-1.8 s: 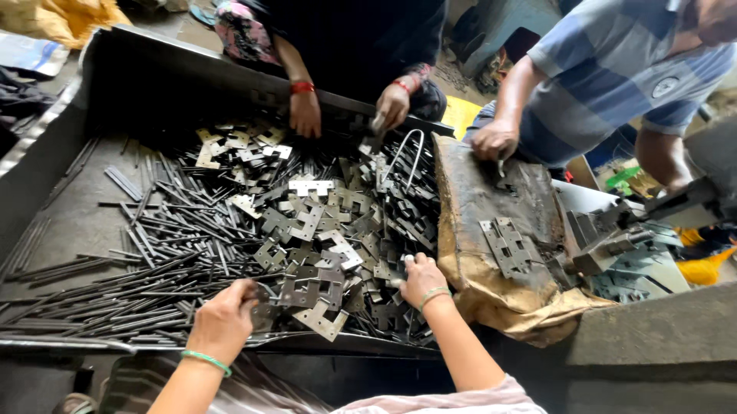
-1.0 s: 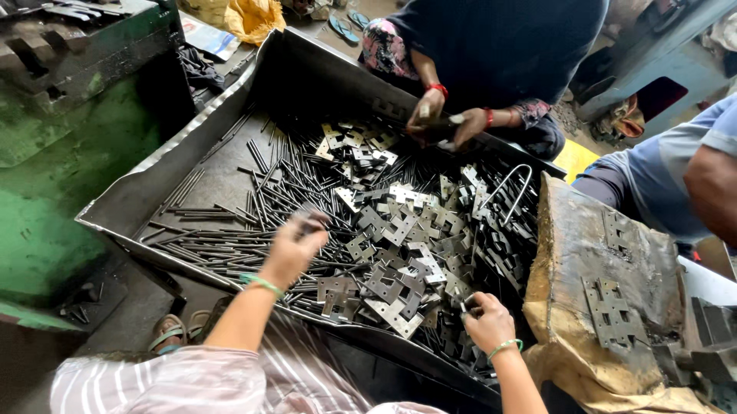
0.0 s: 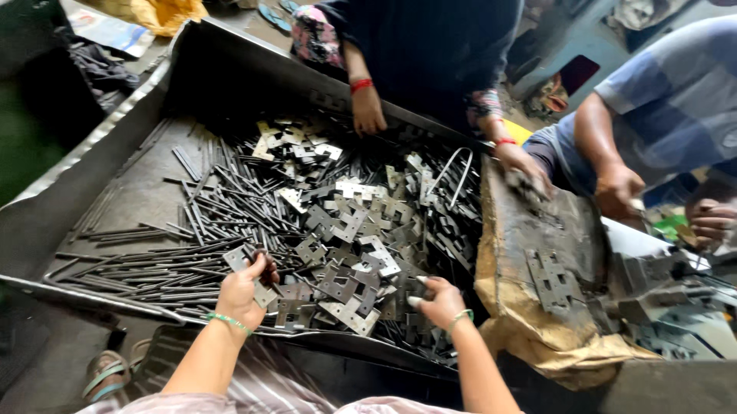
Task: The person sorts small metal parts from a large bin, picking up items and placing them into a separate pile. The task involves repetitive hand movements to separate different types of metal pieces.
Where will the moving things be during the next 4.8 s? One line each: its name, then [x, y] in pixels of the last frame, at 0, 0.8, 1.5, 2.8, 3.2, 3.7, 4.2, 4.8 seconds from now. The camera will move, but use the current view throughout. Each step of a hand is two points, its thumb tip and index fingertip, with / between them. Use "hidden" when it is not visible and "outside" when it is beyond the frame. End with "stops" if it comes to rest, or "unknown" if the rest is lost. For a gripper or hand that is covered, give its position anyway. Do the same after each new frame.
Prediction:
steel hinge leaf: [250, 274] [335, 317] [508, 227] [550, 281] [550, 281] [550, 281] [550, 281] hidden
steel hinge leaf: [416, 292] [405, 317] [512, 235] [565, 281] [565, 281] [565, 281] [565, 281] hidden
steel hinge leaf: hidden hidden hidden [276, 247] [291, 260] [289, 263] [314, 283] [416, 282]
steel hinge leaf: hidden hidden hidden [417, 286] [432, 290] [434, 274] [388, 276] [413, 289]
left hand: [261, 254]/[263, 257] [343, 303]/[359, 290] [349, 338]/[361, 298] [285, 254]/[279, 246] [284, 269]/[287, 259] [284, 274]/[289, 263] [311, 266]/[325, 260] [334, 288]/[309, 265]
right hand: [413, 300]/[425, 277] [402, 312]/[387, 273] [506, 250]/[510, 230] [411, 301]/[416, 271] [441, 289]/[441, 278] [453, 283]/[451, 273] [394, 291]/[389, 269] [421, 296]/[422, 267]

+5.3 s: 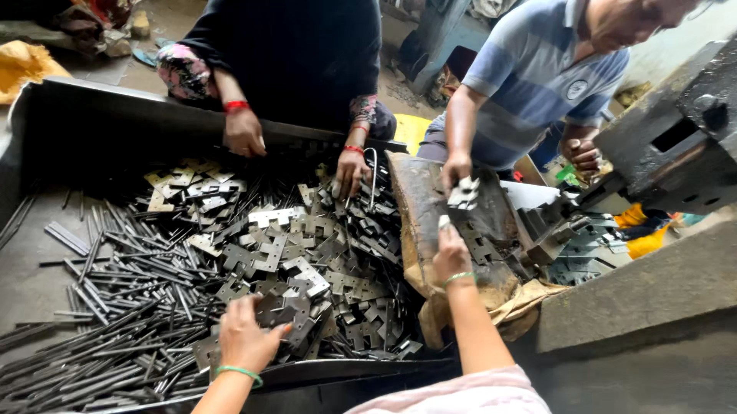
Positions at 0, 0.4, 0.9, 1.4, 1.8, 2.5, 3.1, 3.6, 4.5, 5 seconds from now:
steel hinge leaf: hidden [261, 299] [211, 315] [150, 309] [252, 340] [423, 242] [451, 245] [451, 245] [451, 245] hidden
steel hinge leaf: hidden hidden [367, 288] [380, 283] [278, 341] [426, 246] hidden hidden hidden hidden
steel hinge leaf: hidden hidden hidden hidden hidden [212, 330] [266, 316] [182, 294] [268, 336] [328, 289]
steel hinge leaf: hidden hidden hidden hidden hidden hidden hidden [367, 295] [283, 346] [333, 296]
left hand: [289, 325]/[262, 299] [262, 300]/[266, 280] [222, 318]/[214, 308] [189, 302]/[193, 302] [249, 319]/[271, 309] [214, 333]/[208, 325] [243, 326]/[242, 316] [207, 308]/[206, 289] [243, 314]/[269, 309] [256, 333]/[226, 324]
right hand: [446, 249]/[445, 228] [377, 275]/[375, 257] [373, 295]/[366, 280] [376, 283]/[372, 267] [286, 351]/[275, 325] [420, 254]/[421, 237] [372, 310]/[351, 288] [378, 296]/[364, 285] [295, 348]/[284, 321] [346, 306]/[339, 281]

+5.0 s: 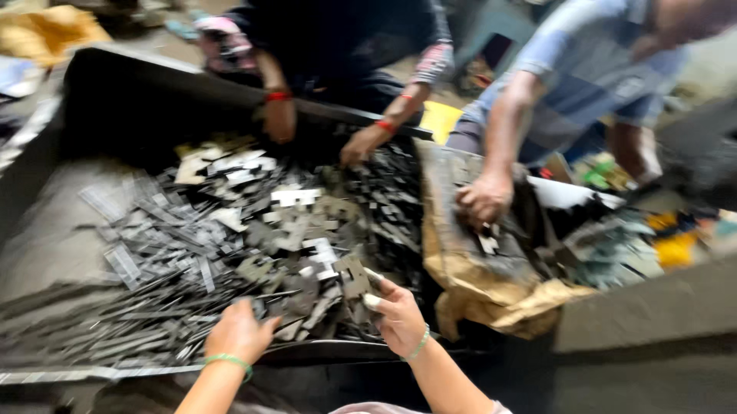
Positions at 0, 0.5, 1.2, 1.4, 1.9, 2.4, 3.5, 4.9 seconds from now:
steel hinge leaf: [352, 279] [491, 225] hidden hidden hidden hidden hidden hidden
steel hinge leaf: [357, 287] [493, 229] hidden hidden hidden hidden hidden hidden
steel hinge leaf: hidden [262, 302] [248, 295] [182, 287] [277, 288] [257, 298] [436, 248] [496, 248]
steel hinge leaf: hidden hidden hidden [392, 278] [396, 296] [404, 288] [441, 254] [508, 249]
left hand: [276, 318]/[246, 306] [278, 319]/[240, 289] [236, 281]/[238, 277] [197, 266]/[201, 265] [265, 305]/[266, 299] [248, 301]/[252, 290] [254, 328]/[230, 306] [231, 289]/[217, 278]
right hand: [370, 299]/[364, 273] [490, 240]/[491, 220] [391, 294]/[381, 280] [392, 285]/[387, 261] [392, 300]/[385, 278] [400, 293]/[397, 274] [443, 253]/[441, 242] [381, 285]/[379, 255]

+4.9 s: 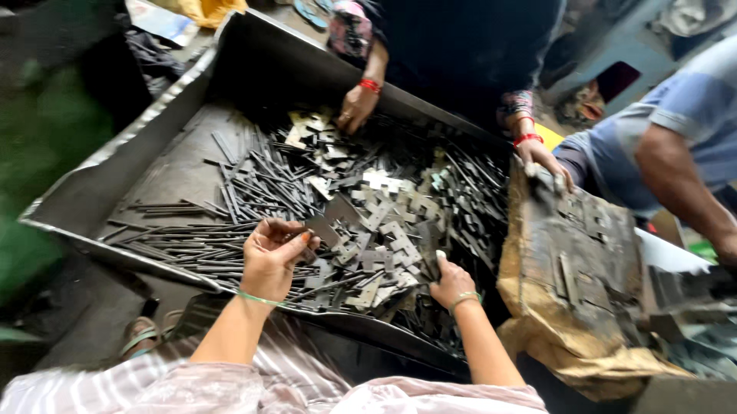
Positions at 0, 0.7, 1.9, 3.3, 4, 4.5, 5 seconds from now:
steel hinge leaf: [332, 220] [317, 270] [369, 277] hidden hidden hidden hidden
steel hinge leaf: [433, 265] [455, 289] [389, 294] hidden hidden hidden hidden
steel hinge leaf: hidden hidden hidden [307, 249] [277, 259] [358, 268] [569, 266]
steel hinge leaf: hidden hidden hidden [435, 268] [440, 278] [370, 287] [572, 271]
left hand: [312, 242]/[303, 229] [315, 284]/[318, 277] [370, 285]/[370, 281] [324, 261]/[317, 256] [284, 242]/[287, 243] [364, 272]/[367, 272] [361, 306]/[359, 282]
right hand: [434, 283]/[439, 254] [470, 286]/[463, 281] [392, 304]/[384, 285] [447, 272]/[446, 257] [452, 266]/[447, 255] [374, 305]/[366, 275] [568, 283]/[575, 267]

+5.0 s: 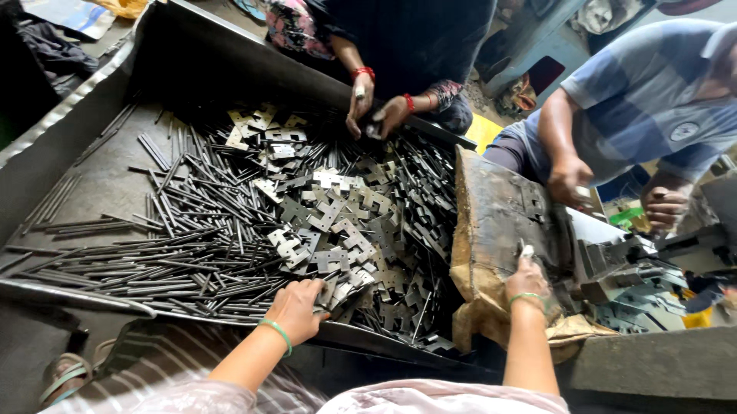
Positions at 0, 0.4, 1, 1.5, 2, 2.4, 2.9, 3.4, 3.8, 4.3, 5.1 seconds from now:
steel hinge leaf: hidden [332, 266] [294, 267] [295, 260] [333, 284] [528, 239] [530, 270] [530, 270] [530, 270] hidden hidden
steel hinge leaf: hidden hidden [417, 266] [394, 285] [345, 294] [531, 244] [542, 273] [542, 273] [542, 273] hidden hidden
steel hinge leaf: hidden hidden hidden hidden hidden hidden hidden [211, 249] [285, 251] [249, 250] [501, 245]
steel hinge leaf: hidden hidden hidden hidden hidden hidden hidden hidden [380, 248] [401, 253] [505, 249]
left hand: [328, 311]/[324, 287] [326, 272]/[325, 263] [304, 279]/[295, 263] [308, 275]/[316, 267] [349, 289]/[338, 275] [310, 278]/[304, 256] [312, 276]/[304, 274] [236, 264]/[229, 223] [283, 255]/[277, 253] [260, 232]/[267, 229] [288, 278]/[295, 258]
right hand: [523, 270]/[528, 254] [383, 289]/[389, 262] [413, 266]/[412, 253] [400, 285]/[403, 261] [353, 318]/[344, 282] [516, 259]/[520, 246] [404, 259]/[404, 242] [384, 259]/[383, 232] [388, 267]/[386, 237] [405, 259]/[402, 241] [502, 264]/[505, 249]

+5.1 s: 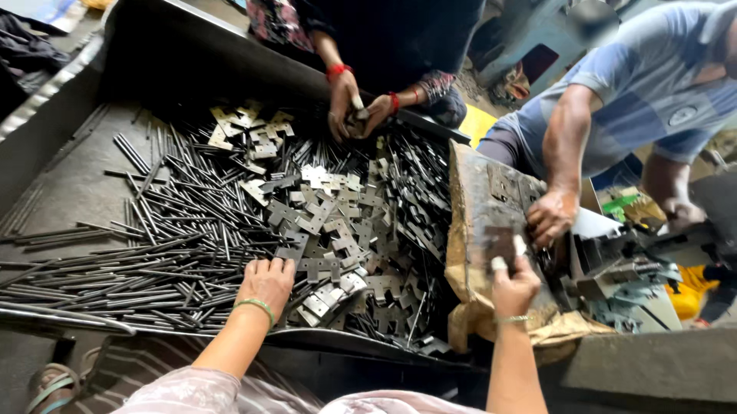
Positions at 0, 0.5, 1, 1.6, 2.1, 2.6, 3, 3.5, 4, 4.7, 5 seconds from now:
steel hinge leaf: [499, 246] [511, 269] [511, 269] [511, 269] hidden hidden hidden hidden hidden hidden hidden
steel hinge leaf: [503, 251] [523, 271] [523, 271] [523, 271] hidden hidden hidden hidden hidden hidden hidden
steel hinge leaf: hidden [291, 248] [206, 257] [281, 269] [233, 271] [412, 251] [510, 262] [524, 273] [524, 273] hidden hidden
steel hinge leaf: hidden hidden [396, 287] [427, 279] [379, 269] [418, 256] [514, 265] [535, 275] [535, 275] hidden hidden
steel hinge leaf: hidden hidden hidden hidden hidden hidden [311, 257] [229, 251] [282, 258] [478, 246] [512, 266]
steel hinge leaf: hidden hidden hidden hidden hidden hidden hidden [393, 306] [440, 274] [482, 252] [519, 270]
left hand: [279, 284]/[285, 263] [288, 271]/[295, 260] [209, 227]/[227, 211] [273, 272]/[269, 270] [247, 243]/[257, 238] [354, 276]/[341, 249] [322, 285]/[326, 262] [255, 235]/[253, 225] [285, 265]/[288, 257] [327, 295]/[323, 260] [309, 282]/[325, 258]
right hand: [499, 262]/[502, 247] [396, 292]/[397, 261] [397, 307]/[395, 277] [434, 282]/[437, 261] [383, 271]/[381, 246] [429, 270]/[426, 245] [491, 274]/[497, 254] [403, 315]/[391, 292] [441, 270]/[436, 259] [472, 260]/[475, 245] [537, 270]/[535, 257]

